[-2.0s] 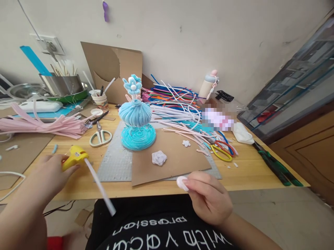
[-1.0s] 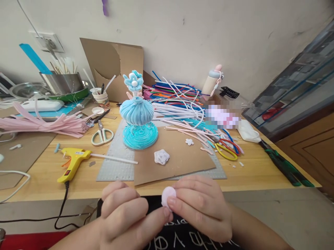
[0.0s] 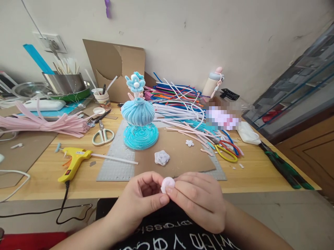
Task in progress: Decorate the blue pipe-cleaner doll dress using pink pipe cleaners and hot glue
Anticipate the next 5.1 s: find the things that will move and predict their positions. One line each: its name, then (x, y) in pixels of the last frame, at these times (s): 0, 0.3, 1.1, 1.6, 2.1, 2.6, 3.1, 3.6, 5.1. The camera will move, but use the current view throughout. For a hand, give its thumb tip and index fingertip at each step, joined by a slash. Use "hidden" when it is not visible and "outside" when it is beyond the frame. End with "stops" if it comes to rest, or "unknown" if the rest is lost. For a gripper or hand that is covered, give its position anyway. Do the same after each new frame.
small pale pink pipe-cleaner coil: (168, 185) (169, 187) (168, 188) (166, 193) (163, 198) (164, 183) (165, 177) (164, 178) (170, 167)
left hand: (169, 199)/(166, 189) (169, 198)/(167, 192) (169, 194)/(167, 195) (168, 198)/(164, 198) (164, 203)/(161, 201) (166, 184)/(162, 188) (167, 179)/(164, 184) (165, 179)/(163, 183) (160, 174)/(166, 171)
right hand: (180, 201)/(168, 192) (182, 202)/(170, 195) (179, 202)/(168, 196) (176, 206)/(166, 202) (170, 210)/(162, 208) (167, 194)/(167, 193) (165, 180)/(167, 187) (168, 184)/(166, 187) (169, 168)/(169, 171)

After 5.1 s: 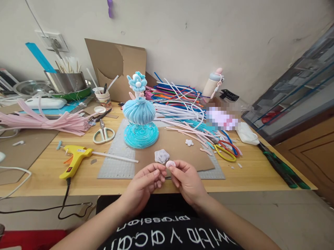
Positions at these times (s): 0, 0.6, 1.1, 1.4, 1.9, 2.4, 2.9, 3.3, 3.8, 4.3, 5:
small pale pink pipe-cleaner coil: (170, 165) (170, 164) (167, 167) (169, 167) (183, 161) (187, 174) (166, 178) (164, 173) (162, 176) (163, 174) (167, 181)
left hand: (161, 172)/(166, 169) (159, 167)/(161, 174) (168, 171)/(167, 177) (169, 176)/(166, 180) (167, 186)/(160, 200) (165, 184)/(162, 186) (166, 175)/(161, 177) (161, 173)/(159, 172) (164, 182)/(163, 177) (162, 171)/(160, 178) (170, 183)/(166, 183)
right hand: (169, 166)/(168, 169) (169, 166)/(172, 173) (167, 167)/(167, 172) (168, 168)/(170, 175) (182, 164)/(184, 172) (184, 178)/(183, 182) (161, 177)/(166, 183) (166, 173)/(165, 179) (172, 173)/(166, 178) (179, 164)/(179, 174) (170, 182)/(171, 185)

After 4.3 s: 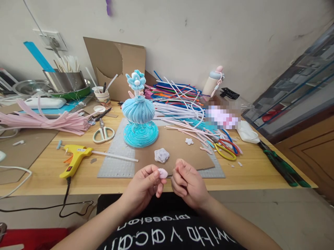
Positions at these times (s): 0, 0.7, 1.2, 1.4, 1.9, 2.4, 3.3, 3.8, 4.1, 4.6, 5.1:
small pale pink pipe-cleaner coil: (162, 173) (167, 180) (165, 168) (154, 168) (154, 176) (152, 171) (159, 176) (159, 177) (160, 176) (162, 180) (156, 177)
long pale pink pipe cleaner: hidden hidden hidden hidden hidden (171, 117) (191, 172) (189, 170) (192, 173) (171, 183) (179, 188)
left hand: (161, 170)/(159, 177) (170, 182)/(165, 182) (167, 169)/(169, 168) (157, 168)/(157, 168) (158, 176)/(157, 178) (156, 173)/(152, 165) (159, 179)/(161, 174) (158, 178)/(161, 171) (154, 179)/(161, 180) (158, 179)/(163, 177) (150, 178)/(158, 179)
right hand: (179, 163)/(179, 173) (170, 180)/(170, 183) (184, 165)/(181, 165) (206, 148)/(204, 154) (187, 131)/(184, 132) (173, 117)/(170, 118) (174, 178)/(162, 176) (175, 176)/(167, 173) (172, 172)/(169, 171) (162, 175)/(165, 178) (166, 164)/(163, 171)

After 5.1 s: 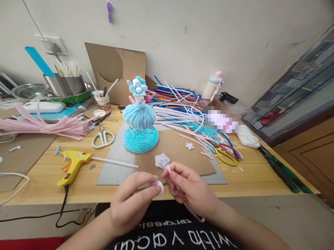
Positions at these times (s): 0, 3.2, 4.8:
yellow hot glue gun: (75, 162) (118, 211) (117, 221)
small pale pink pipe-cleaner coil: (158, 187) (170, 183) (172, 187)
long pale pink pipe cleaner: (183, 198) (181, 183) (186, 186)
left hand: (152, 188)/(161, 188) (112, 218)/(130, 220) (120, 226)/(135, 224)
right hand: (168, 173)/(166, 179) (169, 184)/(179, 189) (170, 188)/(182, 194)

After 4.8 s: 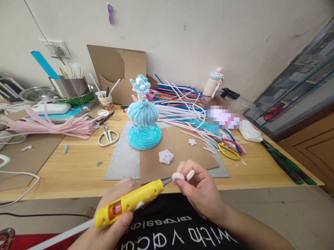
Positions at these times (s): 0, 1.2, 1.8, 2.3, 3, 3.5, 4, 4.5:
yellow hot glue gun: (130, 201) hidden (79, 161) stops
small pale pink pipe-cleaner coil: (177, 177) (176, 164) (164, 162) (162, 171) (164, 175) (163, 175) stops
long pale pink pipe cleaner: (190, 176) (187, 190) (177, 190) (177, 167) (172, 175) (170, 176) (170, 175) (195, 179)
right hand: (175, 178)/(187, 184) (177, 165)/(178, 168) (165, 162)/(165, 164) (181, 170)/(174, 164) (179, 181)/(170, 178) (179, 181)/(168, 177) (178, 179)/(165, 174) (178, 178)/(166, 174)

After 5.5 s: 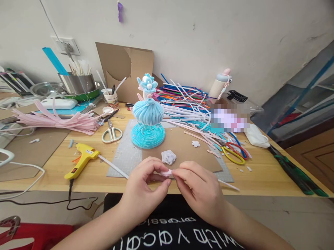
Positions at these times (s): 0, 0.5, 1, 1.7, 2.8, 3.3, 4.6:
small pale pink pipe-cleaner coil: (165, 174) (166, 176) (164, 170) (168, 172) (168, 173) (172, 174) (168, 175)
long pale pink pipe cleaner: (201, 177) (205, 178) (227, 169) (221, 171) (219, 172) (201, 159) (176, 127)
left hand: (168, 178)/(169, 175) (169, 175)/(168, 178) (167, 168)/(163, 171) (170, 171)/(167, 173) (170, 172)/(170, 173) (167, 170)/(168, 165) (170, 174)/(167, 176)
right hand: (179, 176)/(172, 175) (179, 177)/(172, 176) (195, 193)/(188, 195) (169, 172)/(171, 175) (170, 171)/(173, 175) (175, 170)/(175, 173) (178, 173)/(168, 170)

